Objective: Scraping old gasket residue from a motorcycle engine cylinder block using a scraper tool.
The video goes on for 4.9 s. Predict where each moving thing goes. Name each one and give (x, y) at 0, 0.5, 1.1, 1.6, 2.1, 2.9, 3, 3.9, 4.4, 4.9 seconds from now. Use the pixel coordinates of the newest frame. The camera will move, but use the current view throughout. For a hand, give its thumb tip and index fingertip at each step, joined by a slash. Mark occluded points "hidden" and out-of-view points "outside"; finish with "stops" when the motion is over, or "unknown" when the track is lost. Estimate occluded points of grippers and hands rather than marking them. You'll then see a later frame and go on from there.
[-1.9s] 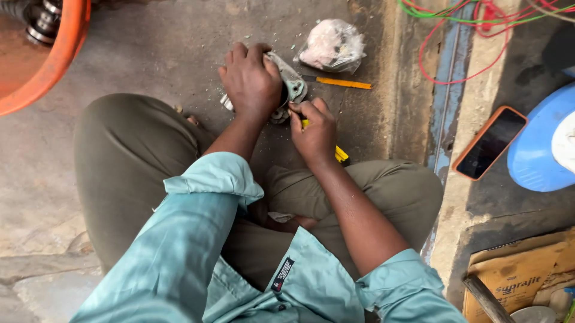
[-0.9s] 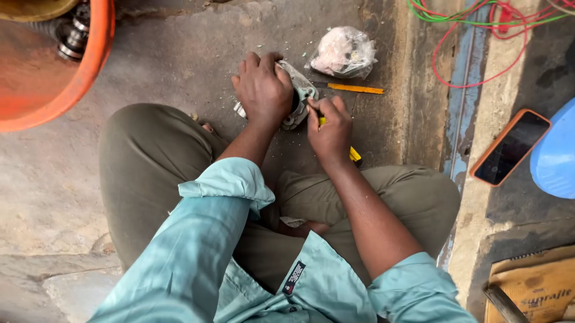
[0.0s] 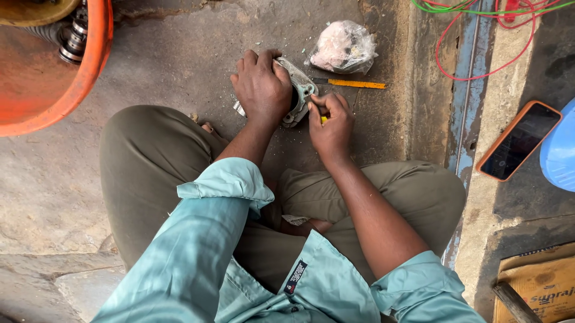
yellow utility knife with black end: (327, 122) (326, 123) (342, 132) (345, 128) (338, 110) (335, 110) (343, 120) (340, 133) (330, 110) (332, 109)
right hand: (310, 103)/(314, 103) (309, 105)/(312, 102) (319, 100)/(323, 98) (320, 94)/(321, 91) (320, 93)/(324, 88) (316, 92)/(320, 91) (315, 90)/(318, 89) (320, 85)/(322, 86) (313, 91)/(316, 87) (317, 92)/(319, 87)

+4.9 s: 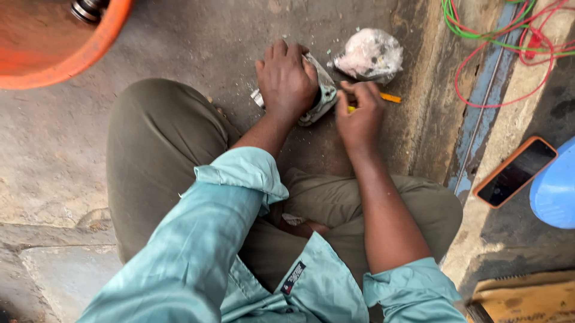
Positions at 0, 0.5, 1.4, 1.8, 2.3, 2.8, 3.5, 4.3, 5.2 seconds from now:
yellow utility knife with black end: (353, 112) (361, 113) (365, 127) (353, 128) (362, 140) (382, 127) (377, 136) (375, 141) (368, 143)
right hand: (340, 92)/(344, 88) (348, 92)/(353, 87) (341, 92)/(345, 88) (333, 97)/(337, 94) (332, 104)/(334, 100) (330, 93)/(331, 79) (328, 98)/(331, 95) (329, 104)/(331, 98) (330, 100)/(335, 101)

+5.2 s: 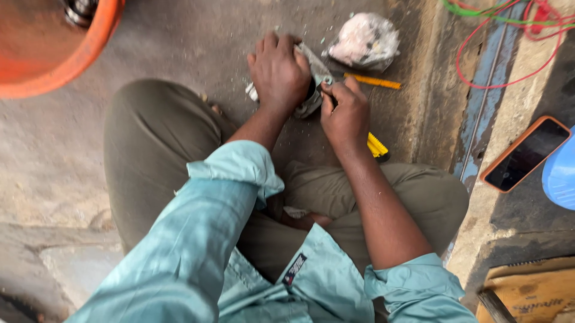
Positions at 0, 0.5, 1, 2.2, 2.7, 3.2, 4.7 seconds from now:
metal engine cylinder block: (312, 81) (313, 81) (312, 80) (301, 87) (302, 77) (304, 77) (307, 78)
yellow utility knife with black end: (364, 134) (361, 139) (358, 144) (359, 128) (338, 103) (333, 91) hidden
left hand: (295, 52)/(293, 41) (296, 51)/(294, 42) (296, 53)/(293, 41) (304, 125)/(295, 51) (286, 107)/(266, 36) (281, 98)/(285, 41) (279, 92)/(301, 38)
right hand: (324, 91)/(328, 93) (321, 102)/(322, 96) (317, 106)/(319, 100) (324, 94)/(330, 80) (324, 87)/(328, 77) (320, 76)/(323, 70) (331, 66)/(334, 62)

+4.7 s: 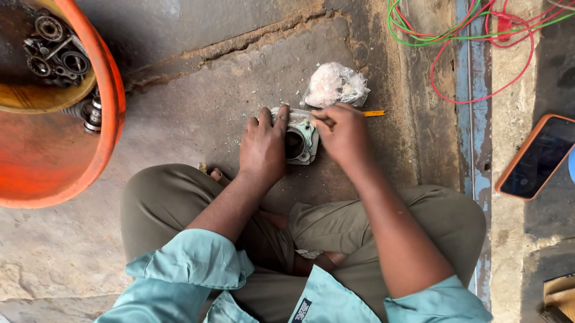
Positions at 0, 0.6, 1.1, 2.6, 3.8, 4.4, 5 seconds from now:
yellow utility knife with black end: hidden (360, 150) (359, 169) (362, 150) (348, 176) (347, 169) (349, 176)
left hand: (272, 153)/(281, 104) (278, 153)/(281, 104) (278, 152)/(282, 107) (272, 153)/(280, 113) (273, 114)/(267, 112) stops
right hand: (314, 123)/(316, 118) (314, 137)/(315, 126) (321, 141)/(326, 145) (319, 134)/(319, 122) (310, 147)/(314, 145) (308, 142)/(310, 140) (309, 151)/(312, 147)

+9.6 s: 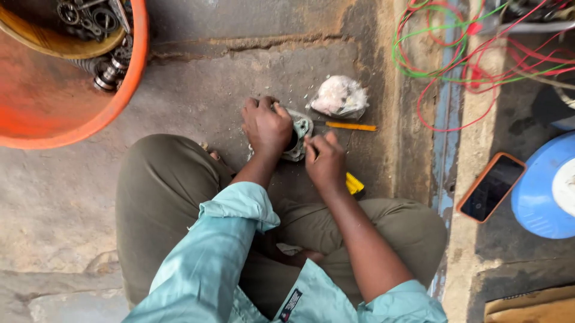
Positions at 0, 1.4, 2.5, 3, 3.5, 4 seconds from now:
yellow utility knife with black end: (341, 174) (343, 170) (335, 180) (339, 165) (349, 160) (340, 157)
right hand: (308, 143)/(310, 141) (308, 138)/(313, 139) (299, 156)/(302, 156) (306, 143)/(311, 139) (318, 126)/(324, 129) (307, 125)/(314, 125)

